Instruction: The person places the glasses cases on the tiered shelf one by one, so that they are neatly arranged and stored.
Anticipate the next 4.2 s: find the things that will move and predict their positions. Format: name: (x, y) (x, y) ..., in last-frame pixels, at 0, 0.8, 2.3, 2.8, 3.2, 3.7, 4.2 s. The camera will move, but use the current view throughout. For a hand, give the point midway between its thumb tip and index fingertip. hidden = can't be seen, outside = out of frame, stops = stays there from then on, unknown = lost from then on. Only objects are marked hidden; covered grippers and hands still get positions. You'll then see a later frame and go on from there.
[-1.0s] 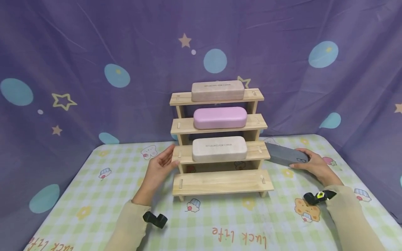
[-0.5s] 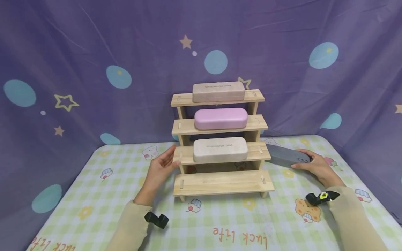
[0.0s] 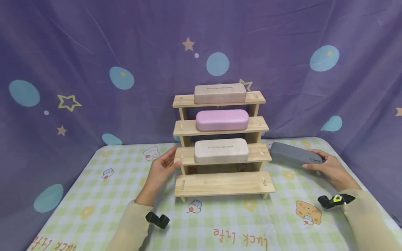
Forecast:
dark gray glasses case: (296, 155) (305, 147) (245, 176) (231, 182) (226, 183) stops
right hand: (301, 158) (311, 148) (252, 174) (236, 179) (230, 180) stops

